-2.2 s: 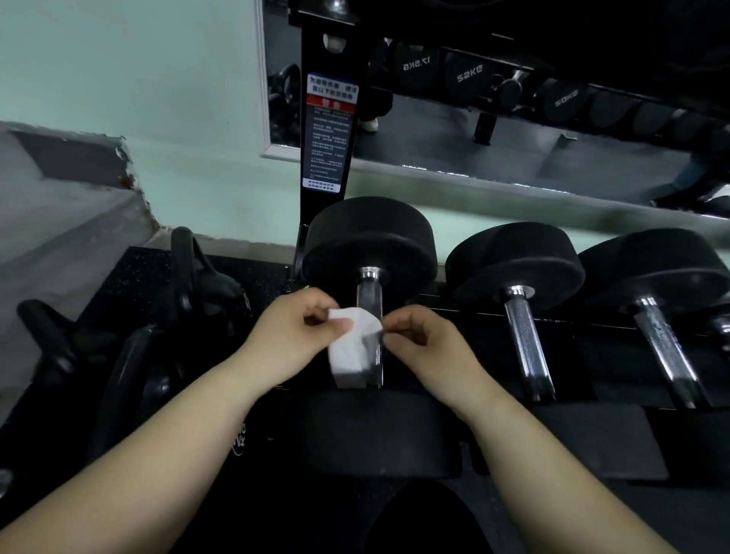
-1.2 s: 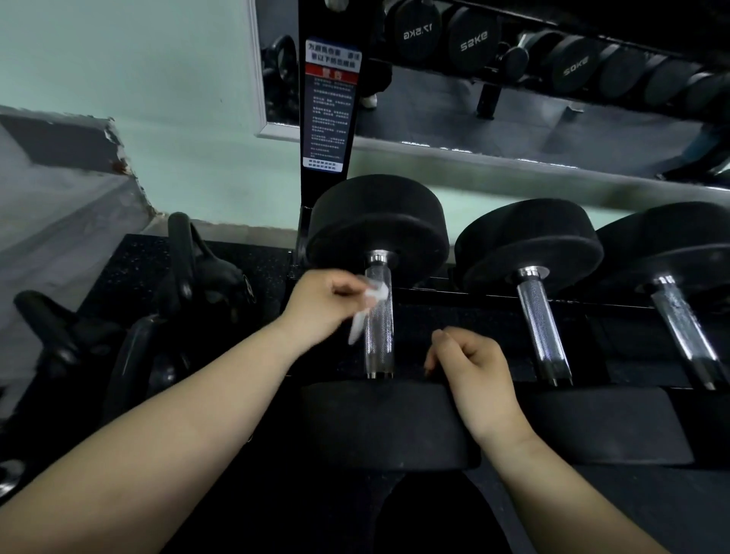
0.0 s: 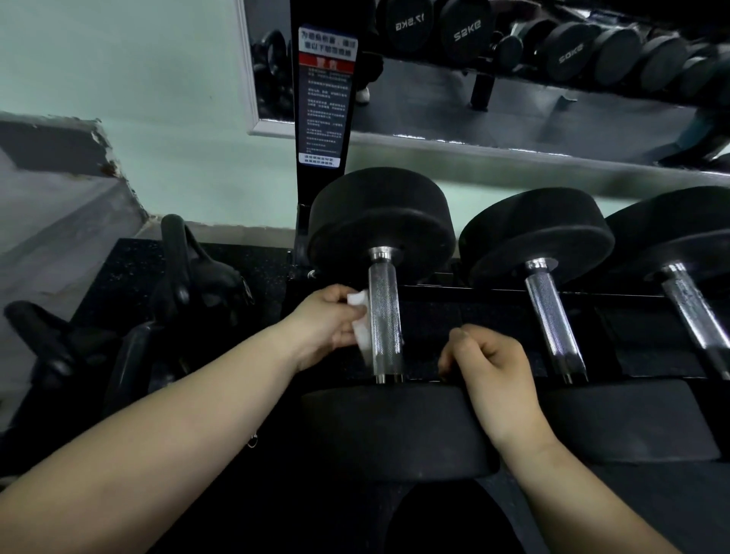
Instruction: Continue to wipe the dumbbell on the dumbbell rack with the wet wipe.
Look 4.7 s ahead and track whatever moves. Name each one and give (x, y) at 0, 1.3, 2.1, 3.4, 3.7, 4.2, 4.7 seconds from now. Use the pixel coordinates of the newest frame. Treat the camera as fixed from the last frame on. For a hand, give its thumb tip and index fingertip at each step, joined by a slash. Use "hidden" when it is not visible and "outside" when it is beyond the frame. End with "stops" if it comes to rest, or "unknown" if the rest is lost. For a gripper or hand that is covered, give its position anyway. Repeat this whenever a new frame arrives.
white wet wipe: (362, 323) (350, 339) (633, 310) (533, 279) (552, 347) (580, 325) (583, 335)
left hand: (368, 308)/(369, 299) (344, 314)/(350, 312) (560, 327)/(592, 318) (646, 420)/(630, 376) (648, 418)/(625, 363) stops
right hand: (451, 332)/(443, 371) (451, 327)/(447, 363) (626, 294)/(646, 292) (545, 283)/(531, 273) (561, 351)/(548, 348) (567, 324)/(578, 321) (571, 341)/(586, 338)

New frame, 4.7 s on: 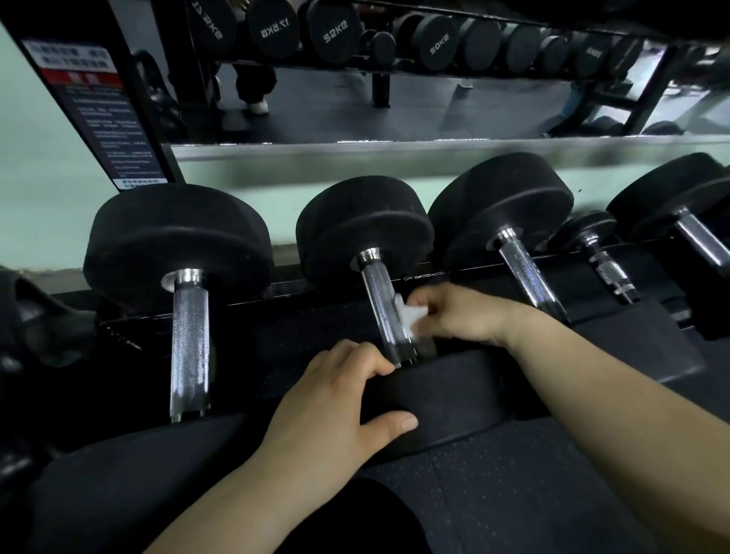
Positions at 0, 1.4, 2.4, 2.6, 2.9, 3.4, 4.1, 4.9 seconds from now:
white wet wipe: (411, 319) (329, 319) (372, 300) (389, 338) (381, 335) (359, 304) (369, 323) (366, 250)
left hand: (423, 400)/(405, 348) (326, 302)/(318, 298) (383, 295)/(383, 287) (388, 342)/(390, 338) (389, 341)/(383, 333) (353, 310)/(354, 285) (375, 328)/(372, 313) (351, 247)/(360, 222)
right hand: (406, 326)/(407, 323) (424, 302)/(420, 326) (430, 310)/(423, 336) (431, 312)/(422, 334) (433, 313)/(422, 333) (437, 316)/(423, 334) (437, 316)/(424, 335) (444, 305)/(468, 291)

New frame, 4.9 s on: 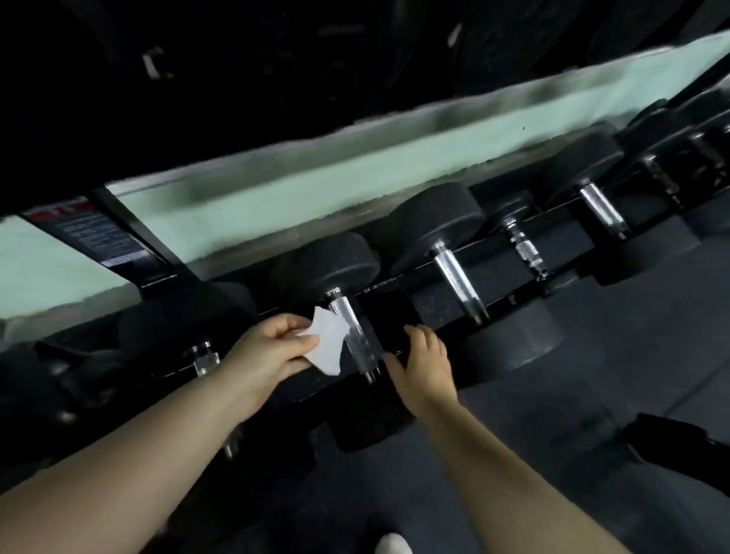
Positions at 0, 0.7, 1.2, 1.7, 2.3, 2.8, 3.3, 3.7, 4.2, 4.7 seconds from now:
white wet wipe: (325, 339) outside (703, 328) (550, 242) (451, 281) (462, 296) (469, 303) (472, 283) (477, 293) (482, 292)
left hand: (315, 335)/(318, 326) outside/(499, 525) (709, 306)/(693, 292) (523, 300)/(520, 293) (511, 316)/(506, 312) (507, 314)/(504, 315) (510, 317)/(505, 312) (507, 318)/(503, 312) (509, 317)/(505, 312) (514, 318)/(508, 316)
right hand: (387, 343)/(405, 320) outside (720, 389)/(695, 334) (553, 237)/(546, 256) (466, 279)/(454, 286) (472, 295)/(461, 301) (475, 300)/(469, 308) (468, 288)/(478, 285) (474, 297)/(487, 296) (481, 294)/(491, 297)

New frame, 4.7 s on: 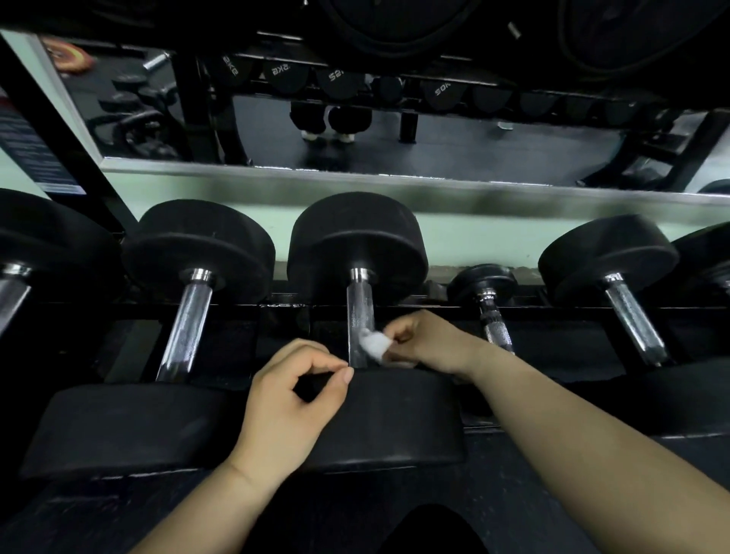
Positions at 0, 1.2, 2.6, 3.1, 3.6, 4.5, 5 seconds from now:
white wet wipe: (378, 346) (343, 299) (354, 336) (349, 328) (343, 342) (344, 362) (304, 341)
left hand: (352, 371)/(355, 370) (334, 319)/(337, 308) (359, 333)/(356, 315) (352, 325)/(357, 307) (339, 341)/(357, 329) (333, 359)/(358, 350) (296, 339)/(304, 306)
right hand: (381, 351)/(382, 354) (409, 339)/(386, 355) (405, 330)/(389, 359) (405, 334)/(389, 362) (408, 338)/(390, 363) (409, 340)/(405, 364) (417, 340)/(405, 364)

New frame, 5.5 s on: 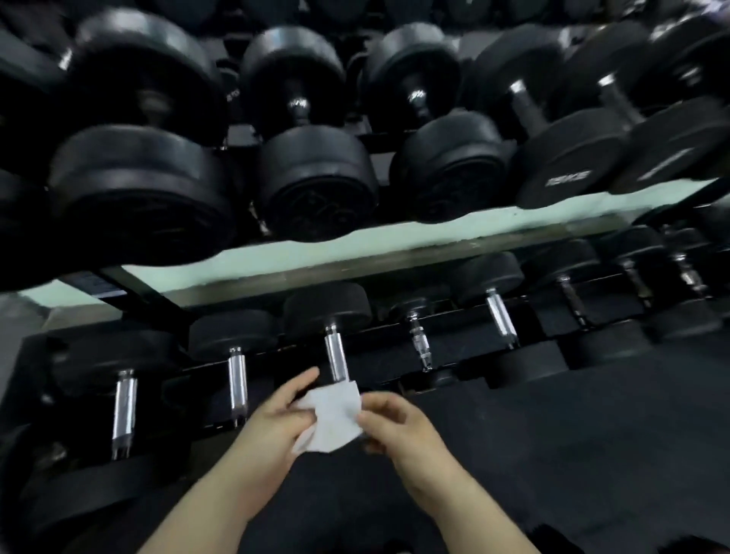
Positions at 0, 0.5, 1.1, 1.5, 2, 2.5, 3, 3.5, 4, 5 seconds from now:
white wet wipe: (331, 416) (440, 447) (511, 377) (466, 348) (416, 335) (414, 328) (421, 325) (428, 333) (433, 332) (419, 351)
left hand: (316, 418)/(329, 372) (424, 456)/(434, 439) (473, 392)/(483, 383) (436, 382)/(421, 360) (435, 373)/(428, 358) (433, 373)/(428, 361) (434, 374)/(427, 360) (434, 374)/(428, 361) (435, 376)/(430, 364) (419, 347)/(420, 349)
right hand: (347, 413)/(348, 408) (457, 452)/(462, 457) (516, 369)/(505, 363) (469, 344)/(469, 344) (421, 343)/(412, 335) (419, 329)/(410, 325) (424, 326)/(412, 324) (421, 333)/(425, 344) (432, 333)/(426, 335) (425, 346)/(423, 342)

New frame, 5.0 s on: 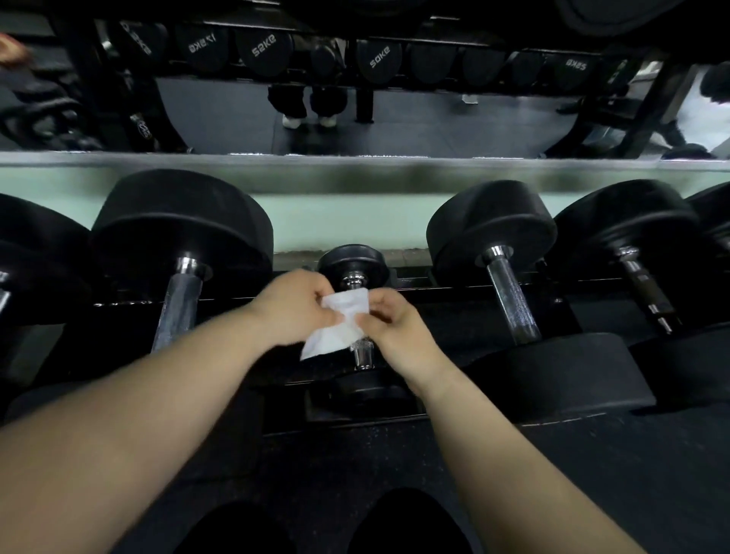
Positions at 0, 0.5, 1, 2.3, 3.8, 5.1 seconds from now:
white wet wipe: (339, 321) (313, 316) (348, 341) (334, 329) (362, 215) hidden
left hand: (340, 316)/(336, 314) (308, 308)/(307, 305) (342, 350)/(347, 346) (321, 318)/(335, 307) (361, 200)/(370, 194) unknown
right hand: (352, 314)/(349, 304) (365, 348)/(366, 329) (371, 350)/(369, 331) (369, 349)/(363, 344) (442, 170)/(350, 231) unknown

